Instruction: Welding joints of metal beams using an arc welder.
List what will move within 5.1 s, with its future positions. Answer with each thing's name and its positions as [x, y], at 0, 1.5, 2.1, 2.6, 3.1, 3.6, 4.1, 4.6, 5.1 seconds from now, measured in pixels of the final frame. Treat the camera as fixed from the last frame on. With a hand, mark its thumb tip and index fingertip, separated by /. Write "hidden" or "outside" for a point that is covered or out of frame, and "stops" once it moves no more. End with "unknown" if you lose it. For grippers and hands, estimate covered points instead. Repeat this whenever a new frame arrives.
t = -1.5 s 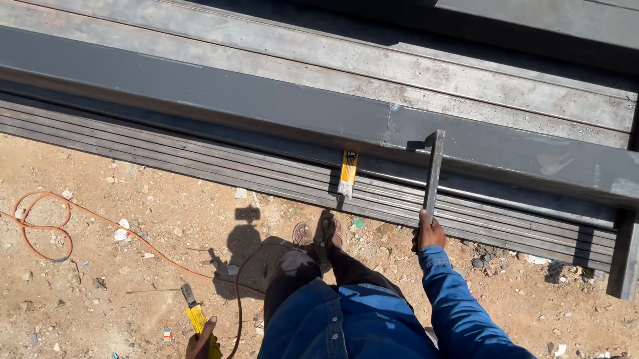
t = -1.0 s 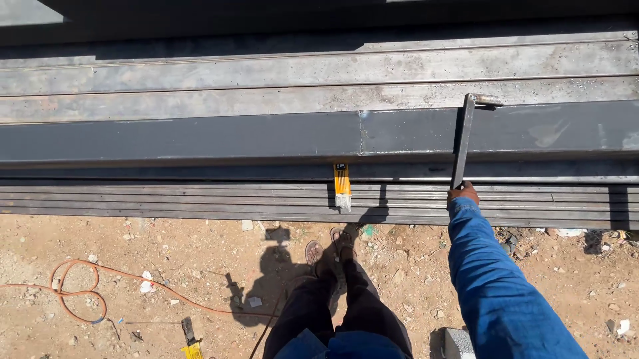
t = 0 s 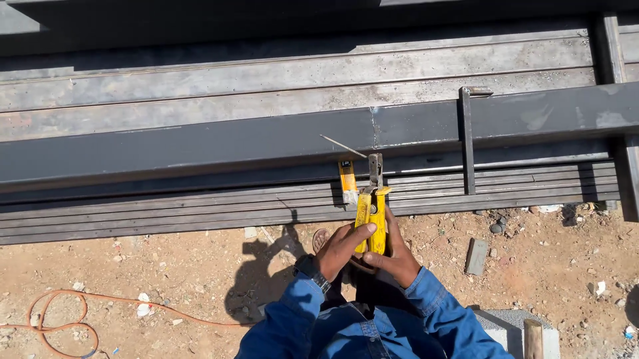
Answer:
yellow welding electrode holder: [372, 209] [402, 141] [403, 139] [403, 142] [404, 141] [404, 140] [404, 142] [403, 141] [423, 137]
left hand: [369, 227]/[379, 229] [392, 161]/[400, 166] [394, 158]/[402, 168] [393, 163]/[398, 171] [394, 161]/[401, 169] [393, 162]/[401, 168] [392, 164]/[398, 173] [392, 163]/[399, 170] [411, 162]/[413, 176]
right hand: [363, 257]/[381, 207] [383, 174]/[414, 129] [384, 171]/[415, 127] [383, 171]/[414, 128] [384, 172]/[415, 128] [383, 172]/[415, 127] [383, 173]/[415, 127] [383, 173]/[414, 126] [396, 176]/[435, 130]

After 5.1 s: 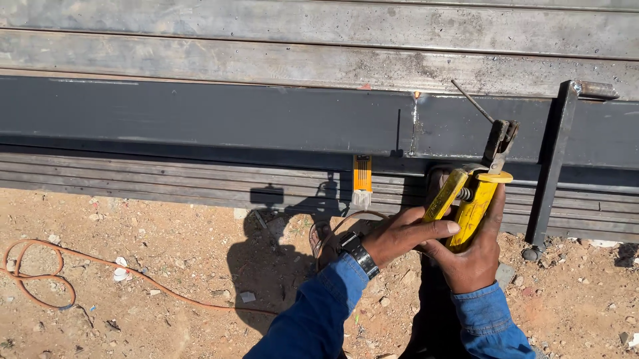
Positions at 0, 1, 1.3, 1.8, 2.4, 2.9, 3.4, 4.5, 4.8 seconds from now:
yellow welding electrode holder: [478, 189] [480, 276] [399, 273] [435, 209] [434, 173] stops
left hand: [447, 228]/[445, 229] [391, 301]/[394, 290] [374, 286]/[386, 262] [416, 244]/[423, 231] [412, 201]/[418, 195] [416, 201]/[431, 196] stops
right hand: [419, 239]/[501, 189] [463, 334]/[495, 260] [367, 336]/[415, 258] [386, 257]/[456, 203] [393, 220]/[455, 160] stops

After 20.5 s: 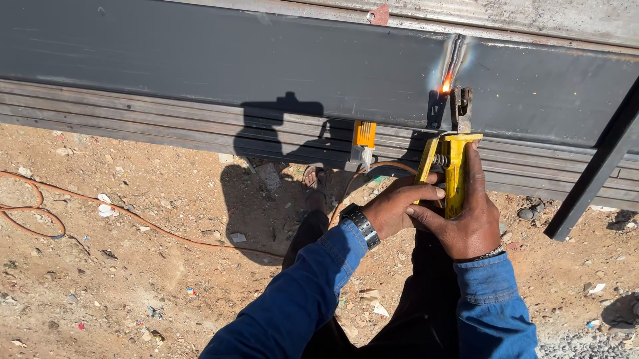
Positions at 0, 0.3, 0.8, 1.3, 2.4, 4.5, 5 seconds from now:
yellow welding electrode holder: [453, 153] [453, 153] [453, 154] [449, 157] [406, 288] hidden hidden
left hand: [434, 188]/[443, 182] [435, 188]/[443, 182] [434, 189]/[439, 181] [433, 191]/[442, 185] [326, 226]/[323, 222] [391, 328]/[390, 319] unknown
right hand: [410, 210]/[475, 144] [409, 212]/[475, 145] [410, 212]/[475, 146] [408, 215]/[471, 146] [406, 295]/[399, 282] unknown

